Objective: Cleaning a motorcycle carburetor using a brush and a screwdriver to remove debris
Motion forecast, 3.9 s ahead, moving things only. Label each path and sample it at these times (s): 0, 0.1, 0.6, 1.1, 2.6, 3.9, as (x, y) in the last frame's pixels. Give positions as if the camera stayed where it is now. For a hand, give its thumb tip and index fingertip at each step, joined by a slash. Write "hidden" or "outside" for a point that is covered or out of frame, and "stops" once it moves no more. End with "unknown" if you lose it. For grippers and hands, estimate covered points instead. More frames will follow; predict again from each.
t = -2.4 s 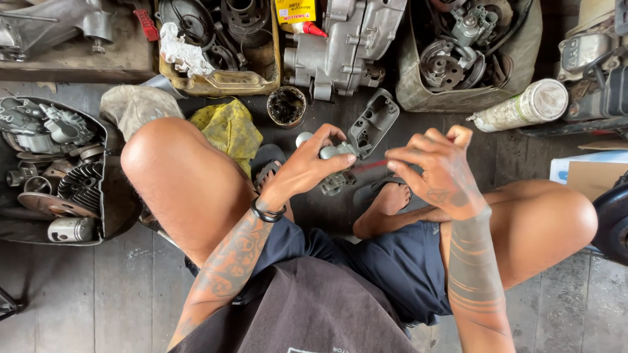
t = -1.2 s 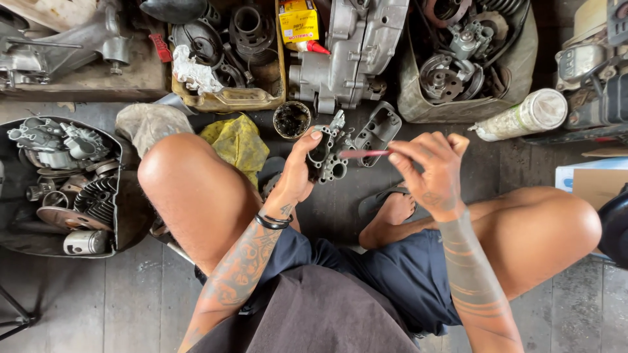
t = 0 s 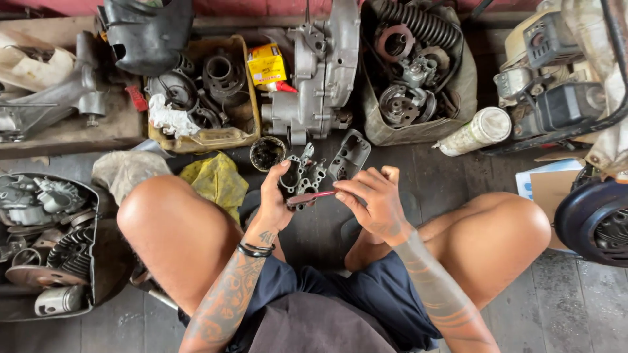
red-handled brush: (324, 194) (344, 172) (331, 185) (327, 191) (335, 181) (330, 188)

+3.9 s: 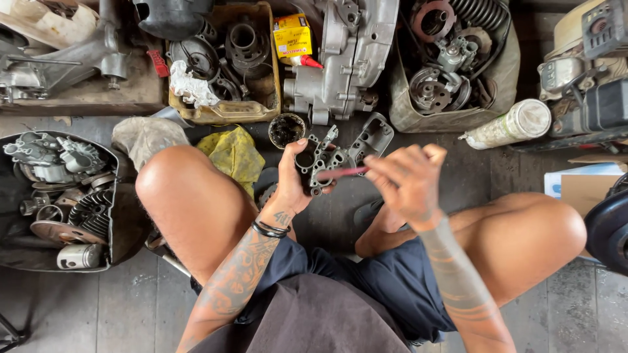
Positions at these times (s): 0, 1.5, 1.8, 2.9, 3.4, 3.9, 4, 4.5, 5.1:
gray metal carburetor body: (322, 163) (339, 184) (339, 182) (338, 180) (339, 181) (343, 182) (341, 185) (343, 183) (340, 177)
red-handled brush: (353, 171) (369, 158) (378, 152) (366, 167) (379, 162) (375, 167) (360, 186) (375, 172) (370, 170)
left hand: (303, 137)/(333, 145) (330, 152)/(341, 175) (331, 149)/(342, 172) (327, 151)/(341, 156) (328, 153)/(345, 156) (334, 158)/(350, 168) (335, 159)/(349, 170) (334, 155)/(347, 169) (336, 145)/(341, 160)
right hand: (370, 165)/(370, 158) (381, 160)/(379, 151) (384, 154)/(385, 147) (379, 163)/(378, 155) (389, 160)/(388, 156) (380, 168)/(378, 166) (375, 175)/(373, 174) (381, 176)/(384, 175) (378, 170)/(381, 170)

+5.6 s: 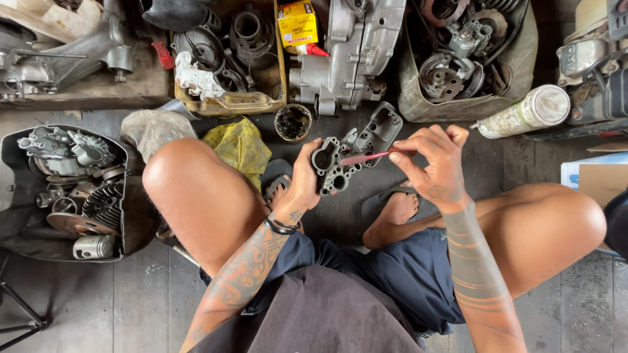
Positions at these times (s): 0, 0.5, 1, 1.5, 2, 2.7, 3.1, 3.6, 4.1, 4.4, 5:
gray metal carburetor body: (335, 164) (324, 161) (328, 159) (331, 162) (342, 176) (347, 168) (332, 152) (353, 152) (348, 154) (347, 155) (341, 151)
red-handled brush: (378, 155) (363, 171) (350, 182) (351, 178) (355, 177) (381, 160) (360, 166) (380, 175) (370, 182) (373, 182) (360, 186)
left hand: (319, 134)/(337, 152) (305, 138)/(333, 140) (307, 135)/(328, 143) (312, 139)/(331, 140) (333, 145)/(353, 151) (336, 148)/(349, 147) (330, 143)/(327, 137) (353, 156)/(348, 137) (346, 149)/(342, 140) (344, 151)/(345, 139) (343, 156)/(335, 138)
right hand: (382, 158)/(386, 154) (377, 167)/(381, 162) (369, 174)/(373, 169) (371, 168)/(375, 165) (372, 167)/(377, 162) (390, 157)/(394, 153) (369, 172)/(372, 172) (387, 186)/(389, 181) (376, 192)/(375, 198) (382, 191)/(376, 183) (368, 186)/(378, 206)

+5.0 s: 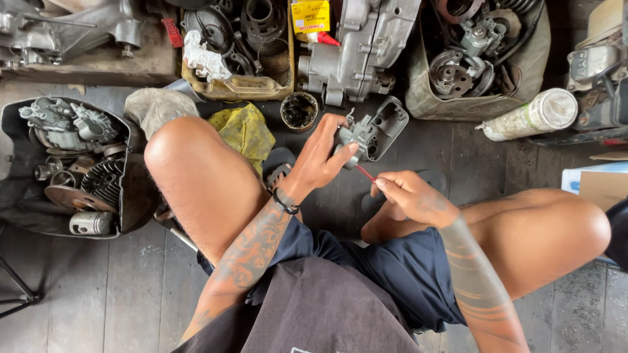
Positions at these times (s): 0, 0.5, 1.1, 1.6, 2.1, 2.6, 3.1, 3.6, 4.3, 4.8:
gray metal carburetor body: (354, 140) (352, 132) (356, 134) (344, 136) (344, 145) (356, 147) (357, 142) (358, 145) (353, 133) (343, 127)
red-handled brush: (371, 177) (377, 165) (369, 164) (394, 158) (373, 162) (376, 180) (378, 176) (370, 186) (366, 171) (370, 157)
left hand: (356, 145)/(349, 126) (351, 137)/(350, 123) (350, 137)/(349, 124) (331, 119)/(343, 120) (342, 123)/(341, 135) (364, 143)/(352, 130) (362, 151)/(356, 132) (370, 149)/(360, 130) (357, 130)/(349, 122) (343, 119)/(336, 117)
right hand: (379, 178)/(387, 199) (383, 171)/(393, 190) (378, 174)/(387, 190) (410, 169)/(405, 175) (384, 166)/(386, 163) (375, 184)/(389, 198) (384, 186)/(382, 176) (376, 186)/(370, 196) (375, 179)/(369, 175) (377, 170)/(371, 165)

